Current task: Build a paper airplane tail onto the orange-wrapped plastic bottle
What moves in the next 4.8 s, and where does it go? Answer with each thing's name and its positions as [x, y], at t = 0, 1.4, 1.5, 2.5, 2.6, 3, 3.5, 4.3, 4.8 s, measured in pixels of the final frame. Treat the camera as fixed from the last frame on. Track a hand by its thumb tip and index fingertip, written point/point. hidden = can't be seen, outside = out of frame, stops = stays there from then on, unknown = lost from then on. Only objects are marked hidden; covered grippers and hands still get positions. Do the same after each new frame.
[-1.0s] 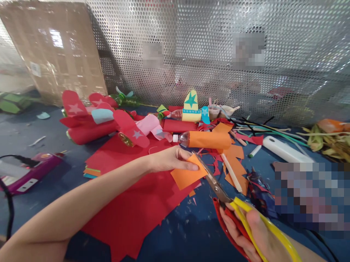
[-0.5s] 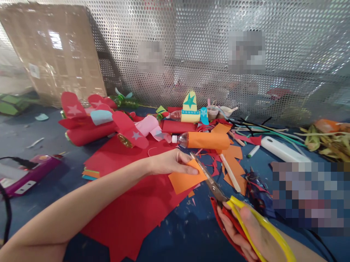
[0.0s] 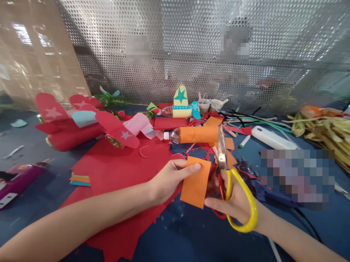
scissors with yellow and red handles: [226, 177] [227, 176] [229, 174] [258, 154] [258, 153] [249, 157] [243, 157] hidden hidden
orange paper piece: [196, 182] [199, 180] [199, 180] [213, 166] [213, 166] [208, 173] [203, 171] [183, 139] [188, 154]
left hand: [202, 165]/[205, 171] [201, 166]/[205, 165] [200, 165]/[204, 165] [201, 167]/[197, 164] [201, 167]/[196, 164] [207, 173]/[206, 172] [203, 169]/[205, 176] [185, 140]/[188, 143] [191, 152]/[191, 158]
right hand: [204, 199]/[213, 185] [207, 190]/[216, 186] [207, 188]/[218, 184] [228, 161]/[240, 161] [227, 160]/[240, 161] [222, 164]/[234, 164] [220, 167]/[231, 166] unknown

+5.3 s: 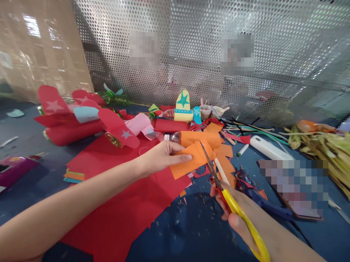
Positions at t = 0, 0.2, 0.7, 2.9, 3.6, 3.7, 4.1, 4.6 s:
scissors with yellow and red handles: hidden [223, 193] [223, 193] [220, 195] [220, 196] [220, 196] [219, 193] [252, 158]
orange paper piece: [189, 160] [189, 160] [189, 160] [188, 163] [189, 169] [189, 169] [188, 168] [195, 196]
small orange paper offcut: hidden hidden hidden [207, 152] [209, 157] [209, 157] [205, 163] [201, 170]
left hand: [193, 160]/[194, 165] [193, 160]/[195, 164] [192, 159]/[194, 164] [196, 162]/[198, 165] [196, 167]/[198, 171] [196, 167]/[198, 171] [196, 166]/[196, 170] [206, 200]/[206, 199]

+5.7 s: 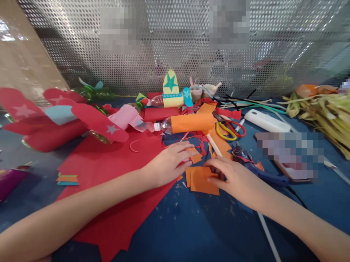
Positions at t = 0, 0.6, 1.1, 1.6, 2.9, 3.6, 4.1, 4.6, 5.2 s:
small orange paper offcut: [195, 156] [197, 143] [202, 140] stops
left hand: [191, 160]/[198, 153] [194, 147]/[196, 149] [197, 143]/[193, 142] [192, 151]/[194, 148] [198, 182]/[200, 184] [199, 185]/[202, 185] [198, 183]/[199, 185] [201, 184]/[201, 186] [200, 184]/[202, 186]
right hand: [210, 176]/[204, 170] [210, 179]/[203, 171] [209, 176]/[202, 170] [212, 174]/[204, 165] [213, 184]/[212, 186] [211, 185]/[210, 187] [212, 183]/[211, 187] [214, 185]/[211, 185] [217, 184]/[217, 187]

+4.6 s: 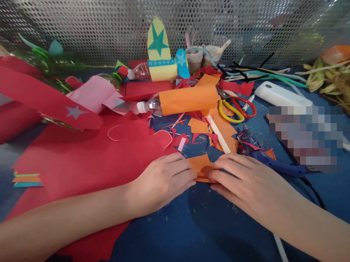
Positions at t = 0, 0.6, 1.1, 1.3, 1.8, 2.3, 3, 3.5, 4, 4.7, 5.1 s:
orange paper piece: [203, 175] [205, 175] [204, 177] [204, 177] [205, 180] stops
right hand: [213, 180]/[210, 179] [217, 178]/[216, 182] [216, 179]/[214, 184] [214, 183]/[213, 187] [216, 188]/[217, 192] [217, 187]/[217, 192] [210, 185]/[212, 191] [214, 185]/[215, 195] [215, 184]/[215, 192] [210, 184]/[211, 190] [215, 185]/[212, 191]

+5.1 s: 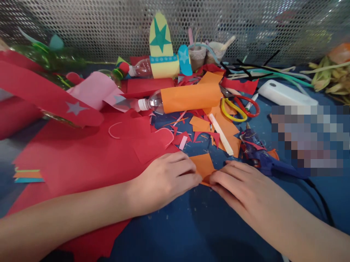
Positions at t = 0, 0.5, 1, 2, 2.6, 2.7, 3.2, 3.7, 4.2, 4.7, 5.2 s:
right hand: [216, 184]/[213, 190] [216, 183]/[215, 192] [225, 187]/[221, 196] [216, 183]/[218, 194] [219, 185]/[215, 191] [217, 185]/[215, 193] [218, 179]/[216, 190] [221, 178]/[214, 189] [223, 182]/[216, 189] [221, 179]/[216, 191] [224, 182]/[221, 194]

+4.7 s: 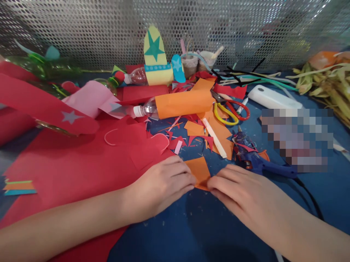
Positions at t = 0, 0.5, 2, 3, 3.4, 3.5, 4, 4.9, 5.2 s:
orange paper piece: [202, 186] [204, 189] [203, 185] [204, 183] [204, 169] [209, 157] [223, 126] [220, 132] [220, 133]
left hand: [194, 186]/[198, 187] [193, 188]/[199, 190] [196, 187]/[198, 187] [195, 186]/[198, 184] [198, 173]/[192, 172] [202, 158]/[201, 155] [219, 126]/[203, 129] [229, 140]/[231, 144] [232, 142]/[236, 135]
right hand: [216, 182]/[211, 194] [219, 185]/[216, 197] [217, 188]/[213, 194] [213, 184]/[217, 194] [214, 175]/[215, 181] [217, 162]/[217, 165] [247, 134]/[234, 133] [235, 142]/[232, 142] [238, 143]/[233, 142]

